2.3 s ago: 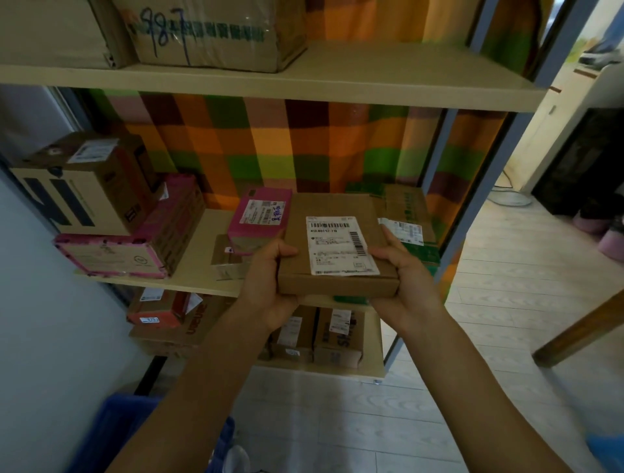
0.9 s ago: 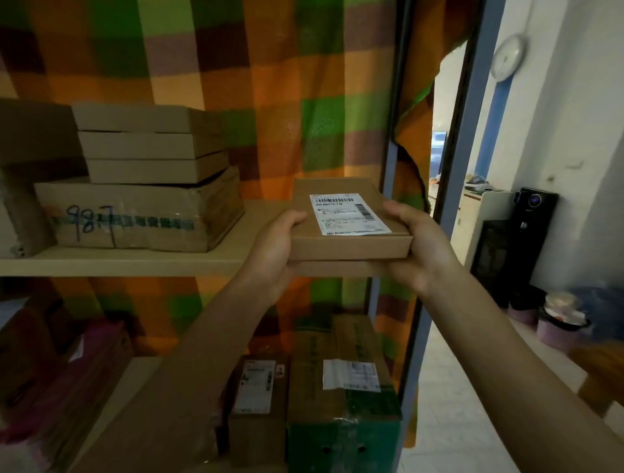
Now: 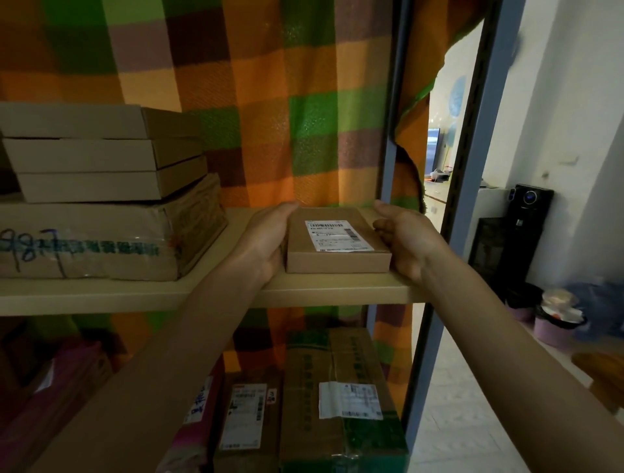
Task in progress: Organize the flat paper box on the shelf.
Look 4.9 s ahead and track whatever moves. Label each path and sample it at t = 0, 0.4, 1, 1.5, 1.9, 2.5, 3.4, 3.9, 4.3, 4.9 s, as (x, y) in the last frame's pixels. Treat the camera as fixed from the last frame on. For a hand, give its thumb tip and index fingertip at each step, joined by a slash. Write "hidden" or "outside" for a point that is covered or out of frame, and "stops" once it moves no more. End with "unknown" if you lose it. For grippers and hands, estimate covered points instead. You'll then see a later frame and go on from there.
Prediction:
flat brown box with white label: (336, 241) (332, 255) stops
stack of three flat brown boxes: (102, 152) (102, 152) (102, 152) (102, 152) (105, 157) (167, 145) (340, 187) (342, 206) stops
left hand: (302, 207)/(307, 215) (216, 205)/(228, 203) outside outside outside/(50, 118) (6, 56)/(107, 97) (270, 139)/(309, 145) (278, 168)/(313, 177) (270, 168)/(316, 189) (134, 204)/(179, 189)
right hand: (368, 203)/(368, 210) (374, 179)/(364, 173) (195, 177)/(219, 175) (157, 63)/(195, 99) (155, 82)/(135, 116) (196, 46)/(183, 96) (410, 130)/(362, 147) (403, 166)/(363, 178) (408, 158)/(361, 177) (299, 134)/(299, 126)

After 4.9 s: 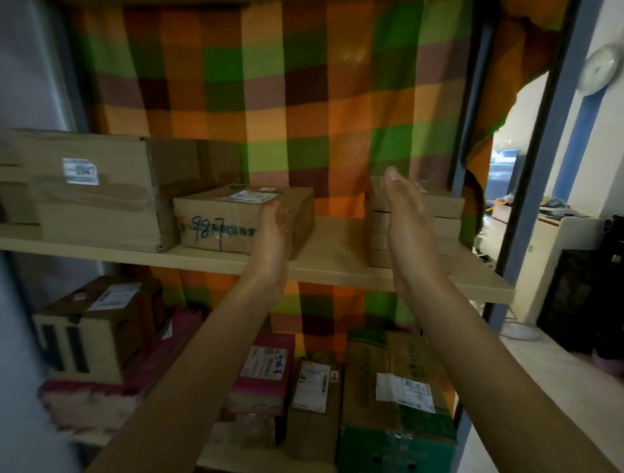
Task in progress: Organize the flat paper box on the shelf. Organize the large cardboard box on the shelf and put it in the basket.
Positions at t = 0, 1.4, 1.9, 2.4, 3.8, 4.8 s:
printed cardboard box marked 9817: (242, 220) (256, 218) (258, 296) outside outside outside
left hand: (280, 204)/(301, 197) (202, 198)/(216, 200) (177, 282)/(217, 289) outside outside outside
right hand: (391, 169)/(387, 161) (304, 204)/(308, 202) (329, 339)/(346, 296) outside/(309, 454) outside outside

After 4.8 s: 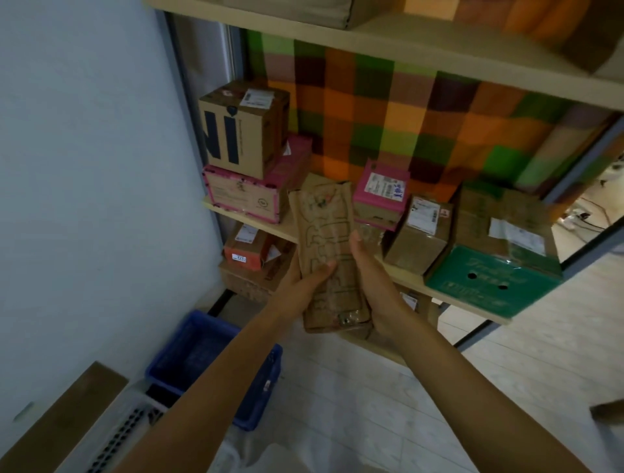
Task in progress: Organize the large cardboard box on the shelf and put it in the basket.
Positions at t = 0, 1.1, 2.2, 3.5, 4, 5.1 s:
printed cardboard box marked 9817: (329, 257) (352, 276) (320, 278) (343, 276) (323, 298) (308, 296)
left hand: (336, 261)/(323, 243) (328, 273)/(303, 261) (310, 250)/(310, 256) (340, 280)/(317, 262) (292, 255)/(304, 274) (246, 260)/(287, 285)
right hand: (347, 225)/(333, 228) (390, 268)/(383, 263) (332, 251)/(322, 251) (334, 268)/(335, 258) (351, 273)/(333, 272) (312, 319)/(320, 279)

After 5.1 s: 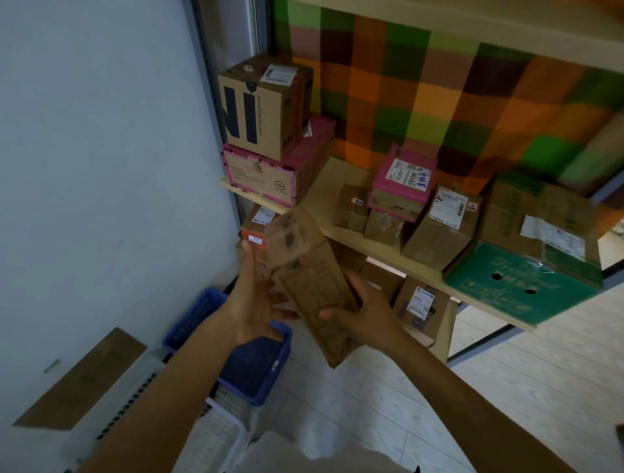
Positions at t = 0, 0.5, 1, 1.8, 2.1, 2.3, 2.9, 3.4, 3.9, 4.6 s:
printed cardboard box marked 9817: (312, 285) (356, 289) (338, 283) (338, 285) (339, 284) (357, 294) (320, 261) (331, 273) (313, 257) (325, 282)
left hand: (250, 243)/(294, 272) (354, 324)/(347, 297) (338, 272)/(333, 278) (299, 251)/(335, 273) (342, 308)/(337, 290) (355, 328)/(341, 290) (310, 250)/(320, 255) (326, 303)/(318, 262) (268, 282)/(293, 279) (291, 297)/(277, 276)
right hand: (313, 308)/(327, 268) (348, 286)/(351, 274) (353, 351)/(359, 296) (342, 337)/(351, 296) (363, 344)/(353, 292) (366, 286)/(342, 275) (317, 323)/(345, 251) (326, 270)/(321, 263) (373, 257)/(360, 261) (366, 278)/(364, 267)

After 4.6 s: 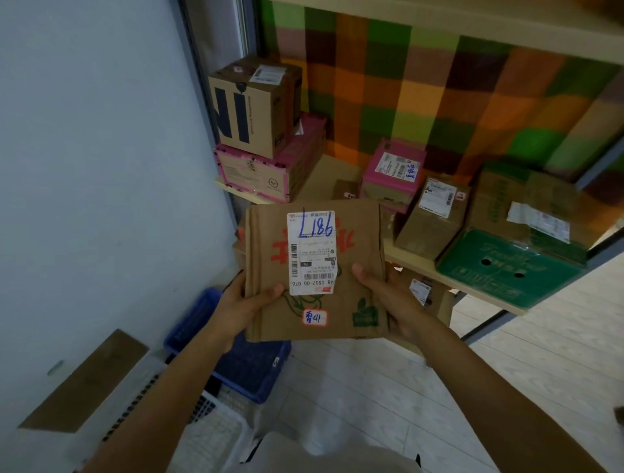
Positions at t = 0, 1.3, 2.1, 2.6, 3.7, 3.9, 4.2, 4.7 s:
printed cardboard box marked 9817: (316, 270) (320, 259) (299, 256) (293, 284) (333, 283) (330, 289) (311, 294) (260, 275)
left hand: (284, 285)/(271, 267) (253, 244)/(284, 244) (259, 266)/(259, 258) (275, 258)/(279, 260) (303, 281)/(279, 251) (297, 282)/(273, 267) (227, 259)/(251, 270) (219, 276)/(194, 246)
right hand: (354, 262)/(354, 255) (360, 248)/(359, 256) (365, 233)/(346, 244) (284, 271)/(291, 258) (361, 281)/(369, 267) (358, 285)/(370, 265) (342, 289)/(357, 247) (292, 272)/(288, 270)

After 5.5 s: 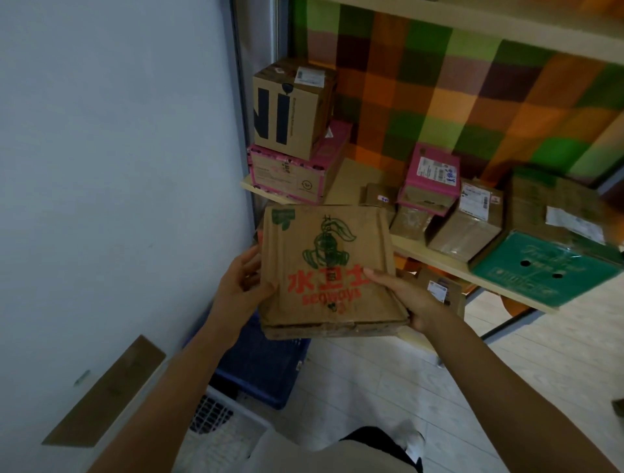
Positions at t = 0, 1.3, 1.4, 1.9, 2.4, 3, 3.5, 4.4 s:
printed cardboard box marked 9817: (330, 270) (344, 297) (348, 297) (344, 282) (337, 287) (335, 283) (336, 264) (311, 266)
left hand: (280, 279)/(266, 248) (307, 279)/(298, 275) (298, 268)/(299, 274) (301, 290)/(290, 270) (281, 270)/(275, 279) (278, 266)/(279, 276) (300, 288)/(279, 264) (320, 261)/(316, 259)
right hand: (364, 271)/(358, 272) (381, 287)/(375, 270) (391, 271)/(384, 258) (374, 280)/(385, 257) (391, 255)/(371, 269) (392, 252)/(375, 266) (370, 268)/(383, 260) (348, 245)/(327, 239)

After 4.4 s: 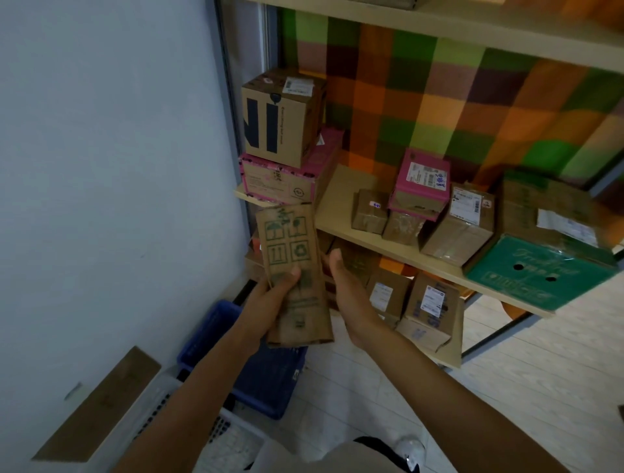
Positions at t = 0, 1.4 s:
printed cardboard box marked 9817: (294, 275) (313, 269)
left hand: (302, 270)/(301, 267) (269, 285)/(265, 273)
right hand: (331, 253)/(311, 247) (382, 256)/(355, 260)

